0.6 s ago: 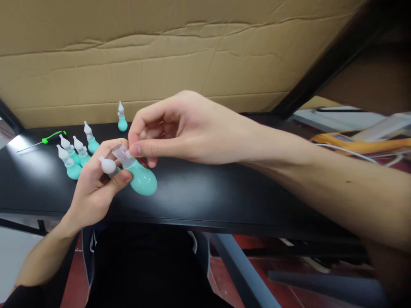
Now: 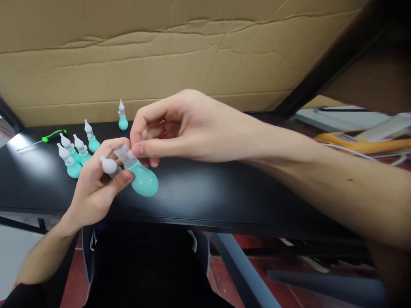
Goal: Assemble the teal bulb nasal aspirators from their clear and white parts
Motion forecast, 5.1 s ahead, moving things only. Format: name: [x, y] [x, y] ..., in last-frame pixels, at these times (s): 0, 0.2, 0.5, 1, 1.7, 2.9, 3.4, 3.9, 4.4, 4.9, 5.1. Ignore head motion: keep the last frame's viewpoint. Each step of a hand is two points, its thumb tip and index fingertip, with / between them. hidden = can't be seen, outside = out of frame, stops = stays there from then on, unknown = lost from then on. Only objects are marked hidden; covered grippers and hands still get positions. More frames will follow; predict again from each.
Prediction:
teal aspirator bulb: [145, 182] [145, 183] [145, 183] [144, 181] [135, 170] [143, 177] [142, 176] [140, 176] [141, 143] [150, 134] [150, 134]
clear aspirator chamber: [126, 156] [126, 156] [126, 156] [125, 155] [137, 147] [161, 122] [175, 134] [174, 135] [174, 137] stops
white pointed nozzle tip: [109, 165] [109, 165] [109, 165] [111, 163] [120, 176] [131, 189] [132, 184] [130, 178] [124, 173] [126, 166] [125, 164]
left hand: [143, 171]/[139, 153] [142, 171]/[139, 154] [142, 173]/[136, 153] [146, 170]/[135, 153] [148, 170]/[137, 170] [155, 184]/[148, 175] [151, 188]/[143, 177] [146, 186]/[138, 162] [147, 181]/[128, 136] [132, 178]/[135, 143] [128, 175]/[134, 144]
right hand: [122, 161]/[141, 158] [123, 162]/[141, 158] [128, 159]/[140, 158] [122, 166]/[140, 160] [130, 156]/[135, 158] [155, 130]/[161, 127] [173, 139]/[172, 137] [149, 163]/[153, 161] [150, 140]/[145, 140] [153, 133]/[151, 128] [152, 130]/[152, 126]

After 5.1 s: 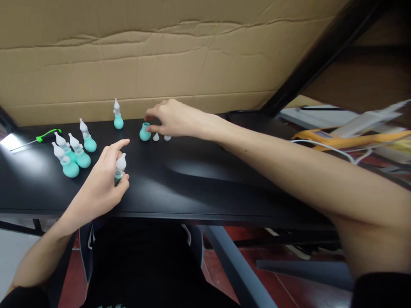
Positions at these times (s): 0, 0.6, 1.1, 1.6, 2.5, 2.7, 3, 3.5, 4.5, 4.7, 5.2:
teal aspirator bulb: [118, 179] [121, 175] [124, 179] [127, 178] [126, 178] [127, 179] [125, 178] [123, 182] stops
white pointed nozzle tip: [121, 163] [125, 160] [137, 164] [147, 137] [166, 137] [164, 139] [159, 141] hidden hidden hidden hidden
clear aspirator chamber: [119, 172] [123, 169] [128, 173] [132, 172] [132, 172] [132, 173] [130, 172] [131, 175] hidden hidden hidden
left hand: [124, 173]/[130, 143] [135, 175]/[135, 165] [134, 183]/[129, 181] [136, 181]/[142, 166] [136, 181]/[142, 155] [136, 181]/[141, 156] [135, 181]/[135, 151] [137, 182]/[136, 171] [137, 181]/[120, 138] [138, 179]/[120, 138] [134, 177]/[118, 137]
right hand: [147, 129]/[146, 125] [125, 159]/[133, 170] [136, 169]/[134, 173] [145, 139]/[149, 155] [167, 133]/[167, 138] [166, 136]/[165, 140] [162, 140]/[159, 144] [137, 168]/[143, 168] [130, 182]/[130, 179] [127, 181]/[126, 179] [127, 173]/[134, 186]

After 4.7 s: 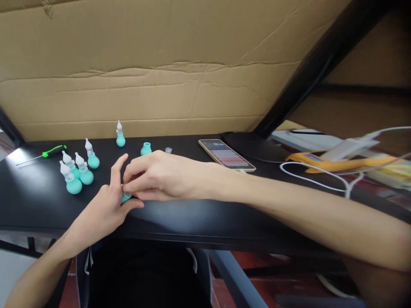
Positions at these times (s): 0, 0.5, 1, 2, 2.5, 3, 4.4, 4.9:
teal aspirator bulb: [126, 198] [123, 198] [124, 197] hidden hidden hidden [122, 229] [117, 221]
clear aspirator chamber: hidden hidden hidden hidden hidden hidden [131, 228] [131, 206]
left hand: [141, 197]/[123, 156] [137, 195]/[122, 155] [131, 193]/[122, 160] unknown
right hand: [130, 199]/[129, 196] [130, 191]/[137, 204] [129, 189]/[129, 199] [137, 170]/[133, 174] [138, 159]/[134, 164] [138, 238]/[137, 240] [125, 235]/[129, 228] [135, 202]/[138, 204]

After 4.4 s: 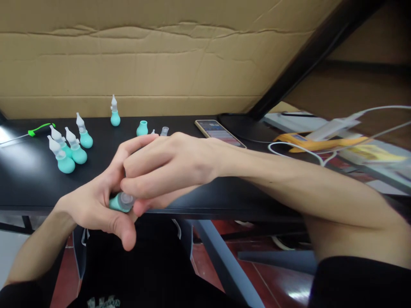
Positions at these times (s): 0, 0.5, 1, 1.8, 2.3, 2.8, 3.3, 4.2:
teal aspirator bulb: [117, 203] [112, 196] [118, 183] [123, 172] [124, 170] [126, 169] [144, 138] [147, 139]
clear aspirator chamber: [127, 201] [126, 180] [131, 128] [166, 136] [167, 140] stops
teal bulb nasal aspirator: [78, 152] [78, 152] [78, 152] [78, 152] [78, 152] [78, 152] [78, 152] [116, 176]
white pointed nozzle tip: [70, 136] [70, 136] [70, 136] [70, 136] [70, 136] [70, 136] [70, 136] [110, 155]
left hand: [157, 239]/[158, 149] [153, 185]/[124, 122] unknown
right hand: [120, 209]/[123, 204] [131, 177]/[133, 181] [132, 157]/[132, 151] [169, 134]/[163, 135] [161, 133]/[166, 128] [132, 162]/[126, 162] [148, 131]/[146, 134] [152, 131]/[154, 133]

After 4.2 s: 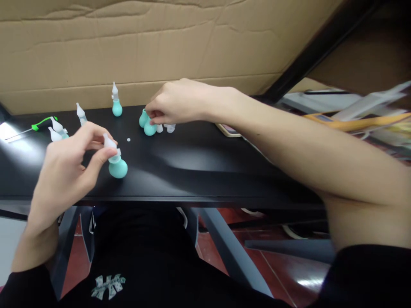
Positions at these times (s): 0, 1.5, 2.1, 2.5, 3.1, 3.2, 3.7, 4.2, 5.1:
teal bulb nasal aspirator: [117, 165] [126, 160] [126, 160] [128, 162] [126, 161] [126, 161] [122, 164] stops
white pointed nozzle tip: [110, 144] [137, 132] [128, 132] [127, 142] hidden hidden hidden [123, 145] [126, 143]
left hand: [112, 147]/[109, 148] [132, 157]/[129, 144] [132, 156]/[125, 142] [135, 155]/[124, 146] [130, 152]/[129, 136] [129, 151]/[128, 137] [125, 150]/[122, 146] stops
right hand: [154, 119]/[157, 122] [132, 140]/[133, 134] [127, 133]/[130, 137] [126, 137]/[127, 137] [124, 136]/[133, 135] [122, 135]/[134, 135] [114, 140]/[136, 140] [114, 147]/[132, 141] [143, 136]/[138, 140]

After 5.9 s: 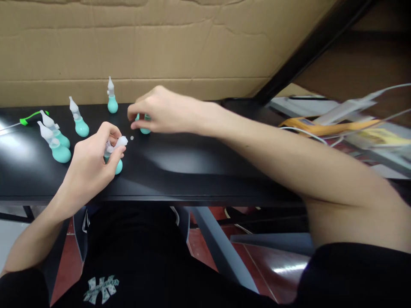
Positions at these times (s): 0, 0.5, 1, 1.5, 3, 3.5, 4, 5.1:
right hand: [135, 124]/[136, 126] [212, 86]/[218, 89] [205, 101]/[206, 101] unknown

